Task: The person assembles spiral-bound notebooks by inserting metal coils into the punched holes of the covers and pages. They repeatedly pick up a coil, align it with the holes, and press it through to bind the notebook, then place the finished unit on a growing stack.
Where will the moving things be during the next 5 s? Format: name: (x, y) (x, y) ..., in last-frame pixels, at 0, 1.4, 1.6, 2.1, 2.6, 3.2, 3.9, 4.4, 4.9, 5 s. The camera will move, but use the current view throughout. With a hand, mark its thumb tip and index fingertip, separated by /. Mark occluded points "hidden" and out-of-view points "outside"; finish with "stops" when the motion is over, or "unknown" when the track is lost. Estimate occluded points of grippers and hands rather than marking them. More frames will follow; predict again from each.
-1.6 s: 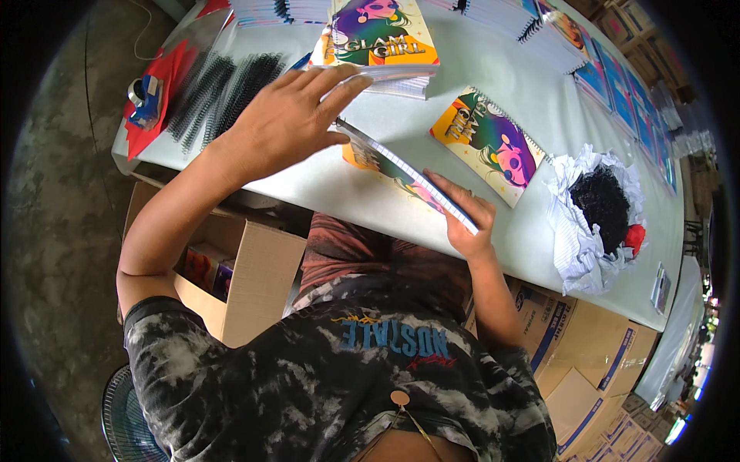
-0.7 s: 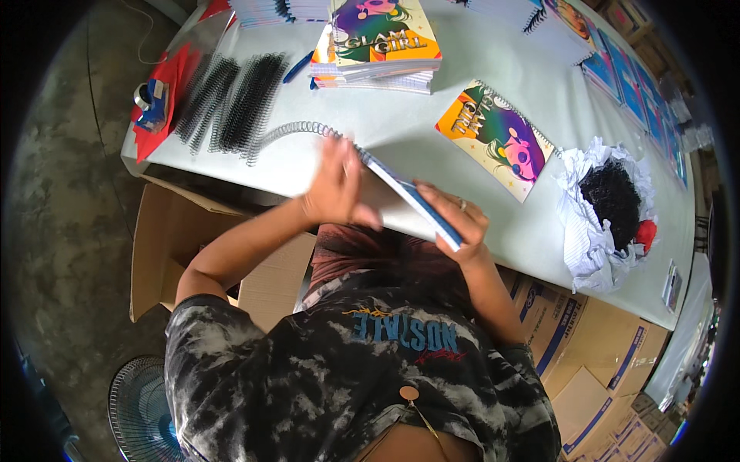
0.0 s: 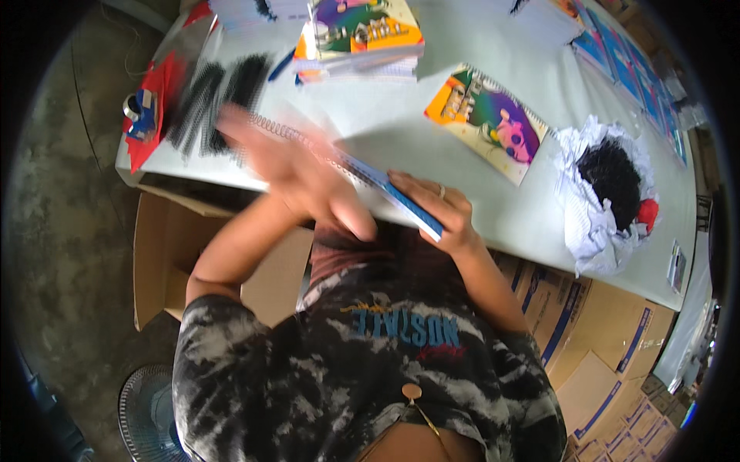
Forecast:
Glam Girl notebook: (387, 192) (406, 202) (416, 216) (439, 167) (480, 120) (491, 115) stops
Glam Girl notebook: (363, 18) (363, 18) (363, 18) (363, 18) (363, 18) (362, 24) (416, 144) (415, 139) stops
black spiral coil: (312, 144) (408, 165) (474, 165) (493, 108) (475, 155) (470, 140) stops
left hand: (386, 242)/(380, 177) (400, 181)/(400, 154) (394, 151)/(399, 151) (392, 102)/(366, 53) (440, 133)/(429, 93) (353, 81)/(356, 55) (356, 136)/(362, 117) (338, 138)/(343, 118) (263, 91)/(250, 91) (254, 86)/(242, 86)
right hand: (409, 195)/(399, 172) (395, 195)/(401, 127) (419, 154)/(421, 141) (499, 141)/(517, 130) (491, 184)/(534, 172) (510, 177)/(526, 157) (447, 163)/(449, 153) (448, 157)/(445, 133) (451, 153)/(448, 132) (454, 151)/(452, 128)

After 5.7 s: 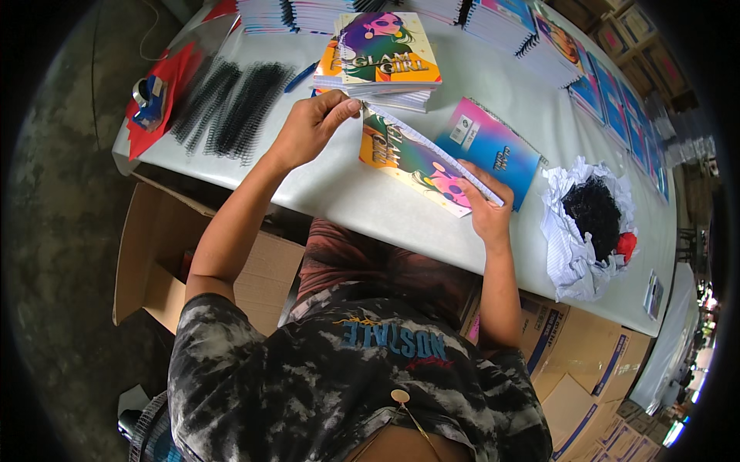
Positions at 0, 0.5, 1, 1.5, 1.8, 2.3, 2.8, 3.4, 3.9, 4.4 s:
Glam Girl notebook: (421, 159) (423, 167) (411, 175) (398, 193) (403, 202) (401, 204) (392, 196) (391, 187) (405, 159) (450, 217)
black spiral coil: (324, 104) (333, 111) (346, 116) (325, 139) (330, 155) (321, 137) (343, 164) (361, 160) (392, 143) (487, 194)
left hand: (355, 104)/(351, 116) (355, 124)/(361, 104) (368, 135)/(355, 67) (356, 222)/(331, 154) (364, 245)/(353, 184) (363, 236)/(349, 153) (374, 229)/(344, 147) (410, 247)/(415, 168) (419, 271)/(422, 205) (439, 169)/(446, 162)
right hand: (458, 183)/(459, 164) (459, 185)/(457, 166) (447, 196)/(443, 176) (422, 210)/(415, 191) (416, 220)/(411, 202) (419, 219)/(411, 201) (405, 218)/(401, 198) (400, 210)/(400, 183) (408, 205)/(422, 167) (457, 185)/(460, 173)

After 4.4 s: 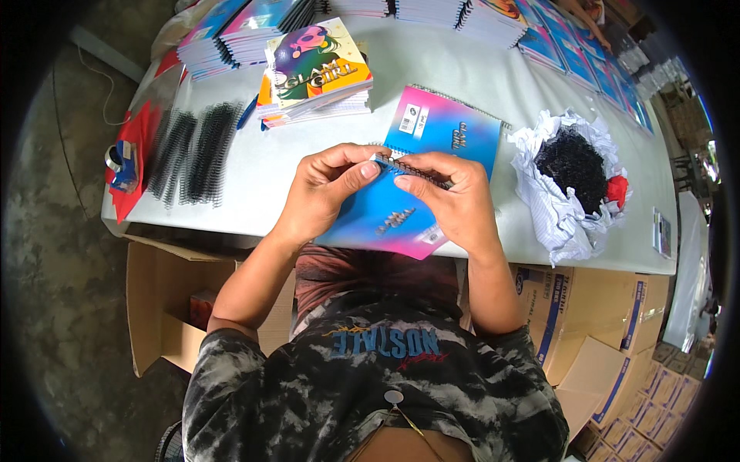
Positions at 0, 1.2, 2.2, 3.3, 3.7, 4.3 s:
Glam Girl notebook: (387, 215) (448, 131) stops
Glam Girl notebook: (317, 60) (317, 60) (366, 167) (376, 154) stops
black spiral coil: (434, 179) (444, 168) (430, 163) stops
black spiral coil: hidden hidden hidden (263, 121) (278, 133) (258, 152)
left hand: (374, 168)/(382, 160) (409, 129)/(397, 117) (307, 167)/(310, 140) (257, 136)/(264, 127) (280, 126)/(282, 147) (279, 116)/(276, 151)
right hand: (399, 178)/(401, 165) (466, 184)/(488, 166) (412, 178)/(409, 166) (410, 163)/(406, 141) (408, 161)/(403, 141) (409, 166)/(402, 146)

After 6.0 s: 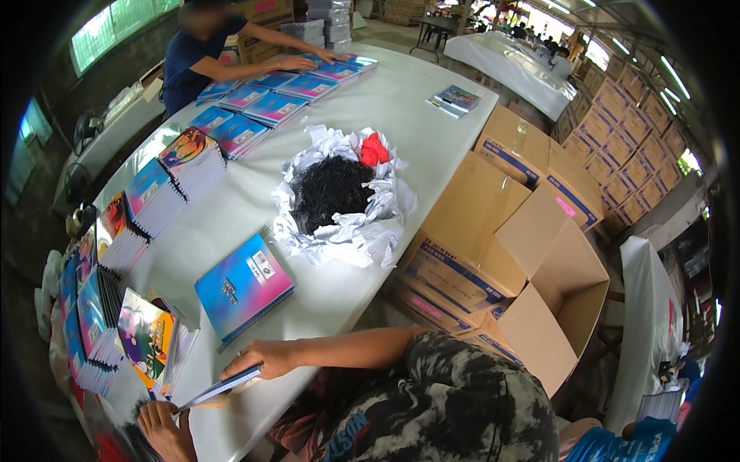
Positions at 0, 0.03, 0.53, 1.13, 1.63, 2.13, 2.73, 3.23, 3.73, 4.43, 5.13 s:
Glam Girl notebook: (220, 388) (220, 388) (230, 405) (231, 419) (238, 396) (234, 391) (211, 395) (192, 374) (258, 375) (252, 386) (183, 257)
black spiral coil: (176, 411) (176, 411) (176, 433) (190, 446) (194, 416) (189, 404) (204, 392) (198, 373) (241, 342) (250, 358) (228, 295)
left hand: (183, 420)/(170, 409) (183, 420)/(171, 409) (204, 437)/(161, 442) (256, 423)/(197, 423) (278, 419)/(224, 415) (284, 410)/(229, 388) (289, 413)/(237, 388) (255, 397)/(206, 377) (219, 362)/(221, 353) (224, 373)/(216, 371) (179, 340)/(186, 337)
right hand: (249, 374)/(223, 377) (250, 375)/(223, 377) (256, 401)/(232, 401) (263, 407)/(239, 406) (252, 389)/(232, 388) (248, 386)/(226, 386) (248, 387)/(220, 383) (238, 412)/(196, 372) (223, 353)/(223, 345) (233, 369)/(226, 360) (257, 261)/(261, 239)

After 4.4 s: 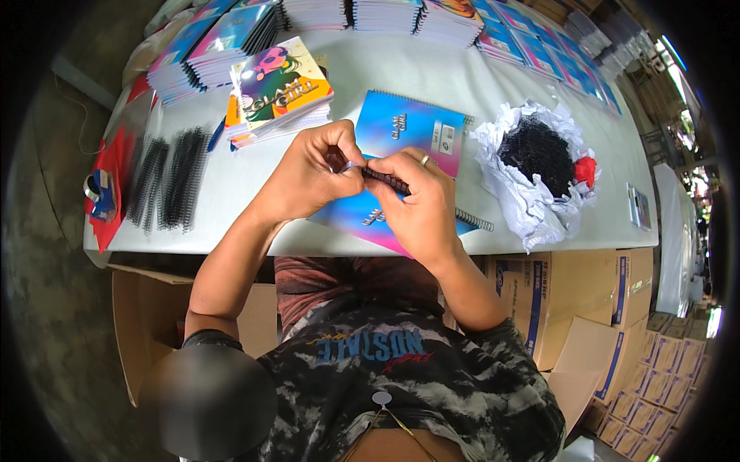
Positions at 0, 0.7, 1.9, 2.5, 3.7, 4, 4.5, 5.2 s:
Glam Girl notebook: (372, 215) (424, 61) (406, 132) stops
Glam Girl notebook: (279, 81) (279, 81) (279, 81) (279, 81) (304, 187) (320, 184) (324, 172) (329, 169)
black spiral coil: (416, 194) (434, 128) (394, 166) stops
black spiral coil: hidden hidden hidden hidden hidden hidden (194, 157) (223, 151)
left hand: (356, 177)/(356, 169) (331, 110)/(334, 116) (364, 170)/(344, 125) (335, 120)/(314, 74) (239, 170)/(236, 163) (197, 159)/(187, 159) (194, 165)/(181, 165) (220, 150)/(231, 154)
right hand: (369, 183)/(377, 170) (491, 137)/(505, 128) (433, 170)/(456, 154) (451, 167)/(481, 156) (353, 202)/(348, 187) (348, 195)/(342, 172) (352, 188)/(338, 163) (366, 177)/(360, 156)

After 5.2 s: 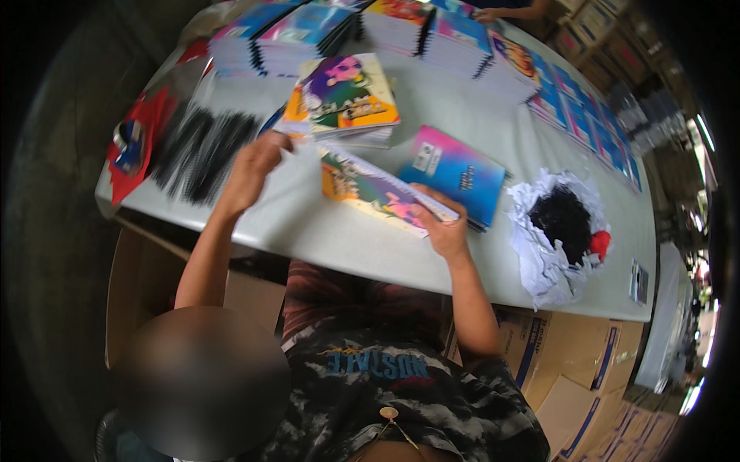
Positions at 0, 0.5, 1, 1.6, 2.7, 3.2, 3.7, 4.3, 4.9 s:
Glam Girl notebook: (379, 192) (380, 190) (383, 197) (376, 198) (360, 234) (362, 232) (361, 231) (361, 222) (355, 199)
black spiral coil: (277, 143) (276, 167) (266, 164) (260, 159) (278, 186) (301, 193) (307, 185) (322, 183) (348, 186)
left hand: (276, 142)/(283, 149) (308, 134)/(303, 167) (309, 168)/(314, 147) (310, 153)/(320, 140) (310, 240)/(263, 164) (337, 273)/(325, 212) (347, 258)/(327, 180) (360, 303)/(371, 240) (373, 296)/(386, 231)
right hand: (413, 208)/(412, 188) (416, 204)/(412, 186) (413, 209)/(411, 192) (406, 219)/(403, 199) (386, 246)/(385, 224) (383, 244)/(377, 227) (386, 237)/(376, 221) (379, 238)/(376, 213) (378, 237)/(378, 208)

